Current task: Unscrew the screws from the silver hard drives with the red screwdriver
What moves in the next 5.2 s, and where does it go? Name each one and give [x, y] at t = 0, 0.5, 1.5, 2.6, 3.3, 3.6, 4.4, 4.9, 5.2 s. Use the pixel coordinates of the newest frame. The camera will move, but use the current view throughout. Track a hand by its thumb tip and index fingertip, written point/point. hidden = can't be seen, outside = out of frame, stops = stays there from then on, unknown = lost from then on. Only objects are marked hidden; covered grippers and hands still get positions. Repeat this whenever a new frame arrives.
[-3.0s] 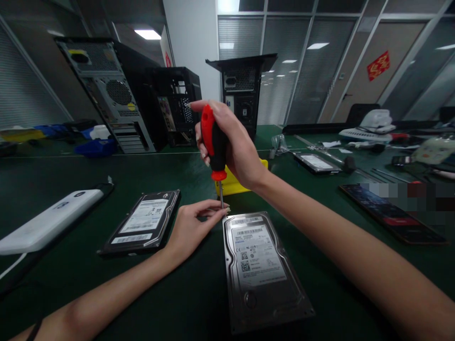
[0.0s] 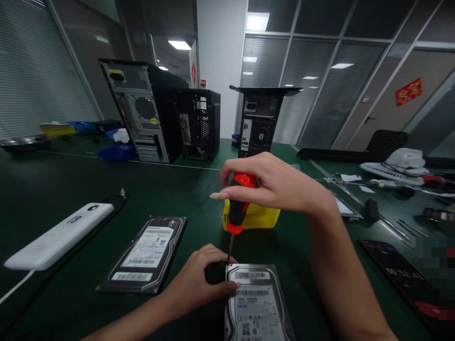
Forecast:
red and black screwdriver: [237, 214] [238, 215] [234, 219] [230, 219] [256, 209] [254, 210] [249, 213] stops
left hand: [240, 286]/[238, 268] [239, 282]/[239, 269] [237, 278]/[238, 264] [236, 276]/[238, 266] [230, 265]/[234, 265] [230, 263]/[234, 265] stops
right hand: [220, 201]/[227, 191] [221, 205]/[223, 191] [216, 213]/[210, 188] [219, 203]/[220, 189] [253, 183]/[251, 175] [250, 186]/[249, 175] [242, 191]/[244, 181] stops

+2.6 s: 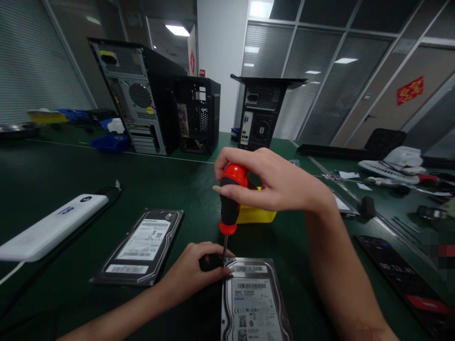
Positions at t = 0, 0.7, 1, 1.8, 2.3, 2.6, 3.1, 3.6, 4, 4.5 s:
red and black screwdriver: [230, 213] [258, 202] [255, 203] [250, 206] [249, 207] [249, 204] [246, 206] [241, 207] stops
left hand: [233, 270]/[236, 260] [227, 259]/[232, 259] [228, 257]/[231, 259] [228, 256]/[233, 260] [228, 255]/[231, 259] [229, 254]/[232, 260] [227, 250]/[231, 261] [229, 263]/[232, 258] stops
right hand: [219, 195]/[220, 181] [256, 175]/[253, 167] [252, 178]/[250, 167] [244, 183]/[245, 173] [243, 186]/[244, 174] [243, 183]/[244, 171] [240, 186]/[241, 171] [232, 189]/[235, 174] [231, 191]/[233, 177] [231, 192]/[231, 177]

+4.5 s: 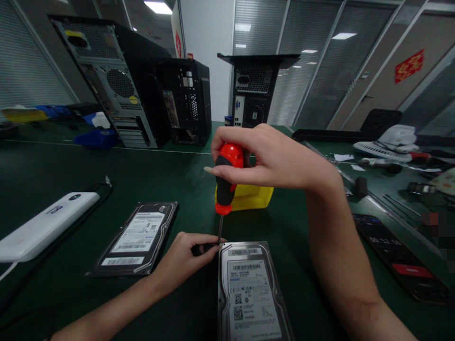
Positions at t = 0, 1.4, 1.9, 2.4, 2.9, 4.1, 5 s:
red and black screwdriver: [225, 194] [228, 194] [226, 196] [222, 198] [219, 199] [217, 207] [216, 209]
left hand: [221, 247]/[227, 242] [220, 248]/[226, 240] [220, 248]/[226, 241] [220, 249]/[227, 243] [220, 248]/[227, 242] [221, 250]/[228, 231] [224, 252]/[230, 231]
right hand: [213, 176]/[216, 162] [216, 177]/[219, 159] [212, 182]/[216, 161] [209, 182]/[209, 166] [199, 183]/[209, 166] [199, 204]/[188, 178] [198, 206]/[185, 179]

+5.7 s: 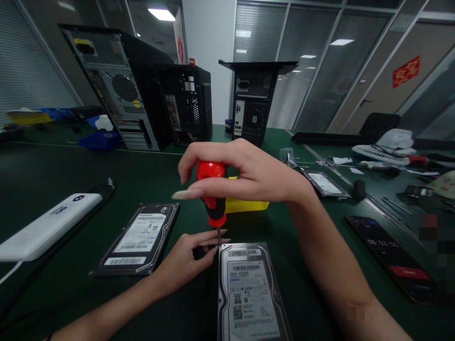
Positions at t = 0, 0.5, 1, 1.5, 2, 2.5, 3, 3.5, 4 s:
right hand: [191, 194]/[186, 186] [200, 200]/[185, 191] [201, 196]/[187, 187] [193, 203]/[201, 190] [193, 206]/[198, 193] [193, 207]/[196, 198] [195, 187]/[200, 184] [204, 182]/[199, 178] [198, 185]/[206, 191]

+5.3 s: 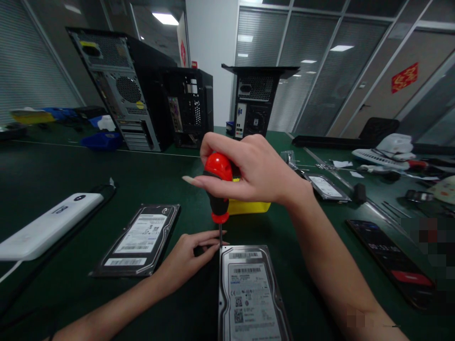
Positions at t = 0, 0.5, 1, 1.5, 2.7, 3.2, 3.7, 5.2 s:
red and black screwdriver: [220, 205] [218, 201] [283, 183] [295, 231] [283, 239] [301, 244] [301, 244] [262, 214]
left hand: [220, 246]/[228, 234] [220, 246]/[229, 238] [220, 250]/[227, 235] [223, 249]/[228, 237] [215, 253]/[223, 242] [216, 255]/[226, 248] [215, 253]/[225, 249] [215, 251]/[225, 249]
right hand: [192, 187]/[207, 167] [195, 177]/[212, 159] [312, 149]/[308, 156] [322, 239]/[321, 235] [301, 251]/[296, 233] [247, 224]/[245, 220] [244, 215]/[240, 209] [282, 192]/[280, 183]

